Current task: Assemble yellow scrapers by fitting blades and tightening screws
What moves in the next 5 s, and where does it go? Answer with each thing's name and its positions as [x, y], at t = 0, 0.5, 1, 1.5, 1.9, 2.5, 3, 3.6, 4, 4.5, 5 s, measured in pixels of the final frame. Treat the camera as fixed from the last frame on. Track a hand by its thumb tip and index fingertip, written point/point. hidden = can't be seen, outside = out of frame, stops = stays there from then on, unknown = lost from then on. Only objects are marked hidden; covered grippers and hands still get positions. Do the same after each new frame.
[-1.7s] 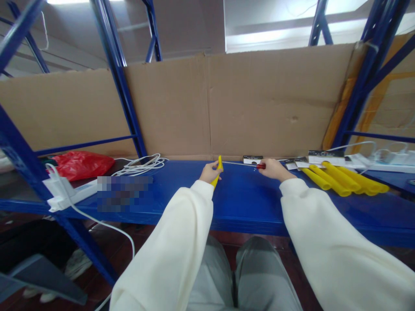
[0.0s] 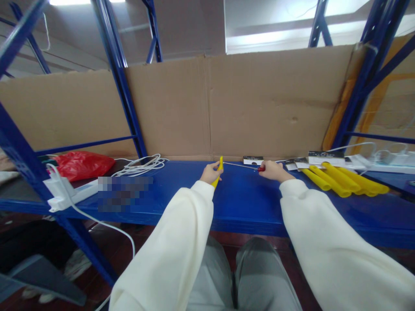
yellow scraper: [219, 172] [219, 172] [219, 172] [219, 172] [219, 172] [219, 172] [219, 172] [219, 172] [219, 172] [226, 173] [232, 174]
red-handled screwdriver: [255, 168] [255, 168] [255, 168] [255, 168] [255, 168] [255, 169] [255, 169] [255, 170] [255, 173] [252, 180] [251, 181]
left hand: [223, 171]/[220, 160] [223, 171]/[220, 160] [224, 171]/[220, 160] [223, 171]/[221, 160] [223, 171]/[221, 160] [223, 171]/[220, 161] [223, 171]/[221, 160] [224, 171]/[221, 160] [223, 171]/[221, 160] [230, 172]/[231, 161] [235, 175]/[239, 165]
right hand: [261, 172]/[259, 171] [260, 172]/[260, 173] [261, 173]/[260, 173] [261, 173]/[260, 172] [261, 173]/[260, 170] [259, 174]/[260, 173] [261, 174]/[260, 173] [261, 176]/[259, 175] [262, 178]/[261, 176] [242, 176]/[239, 172] [239, 167]/[238, 168]

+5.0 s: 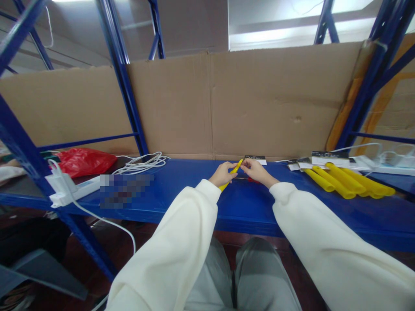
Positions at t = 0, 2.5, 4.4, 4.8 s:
left hand: [237, 175]/[241, 164] [236, 168]/[236, 159] [229, 170]/[240, 164] [230, 172]/[240, 168]
right hand: [241, 166]/[240, 167] [256, 161]/[254, 164] unknown

